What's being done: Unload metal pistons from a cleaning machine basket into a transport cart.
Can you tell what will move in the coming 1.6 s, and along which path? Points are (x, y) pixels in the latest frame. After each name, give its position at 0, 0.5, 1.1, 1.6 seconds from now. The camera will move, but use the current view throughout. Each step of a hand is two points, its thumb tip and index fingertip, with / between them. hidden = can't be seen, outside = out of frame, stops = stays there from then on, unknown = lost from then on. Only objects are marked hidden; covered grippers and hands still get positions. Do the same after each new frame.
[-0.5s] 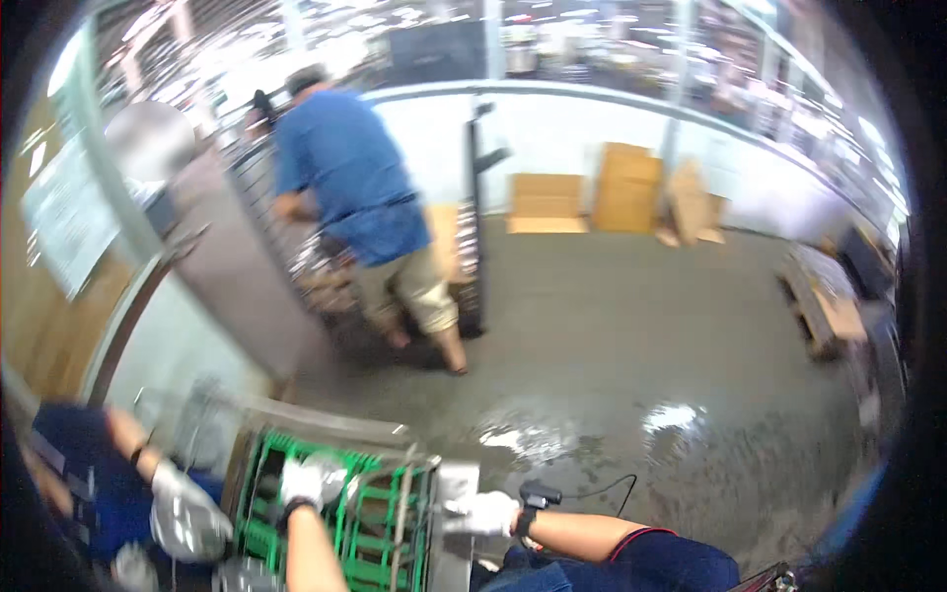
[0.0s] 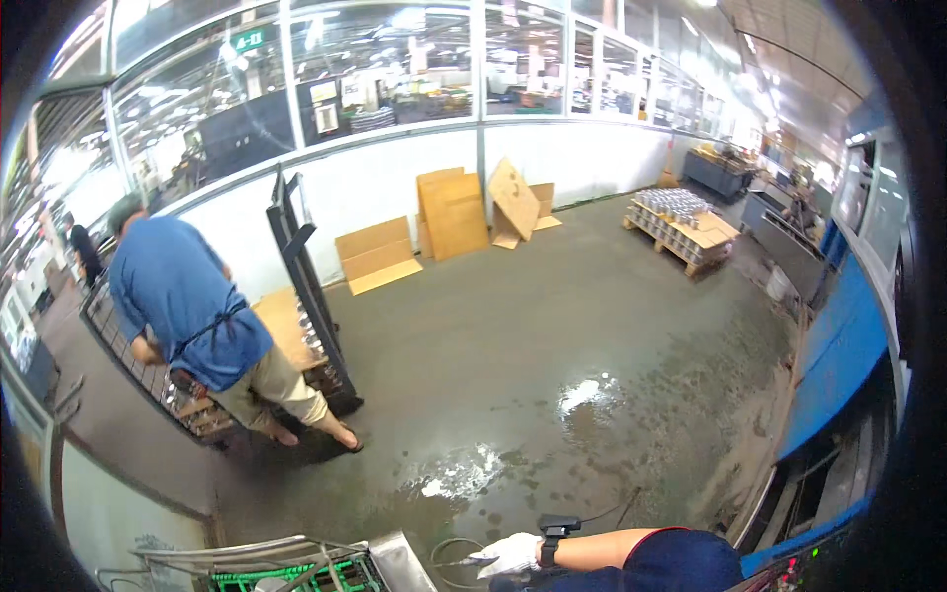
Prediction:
metal air blow gun: (476, 561) (474, 587) outside outside
right hand: (477, 578)/(470, 560) outside outside outside

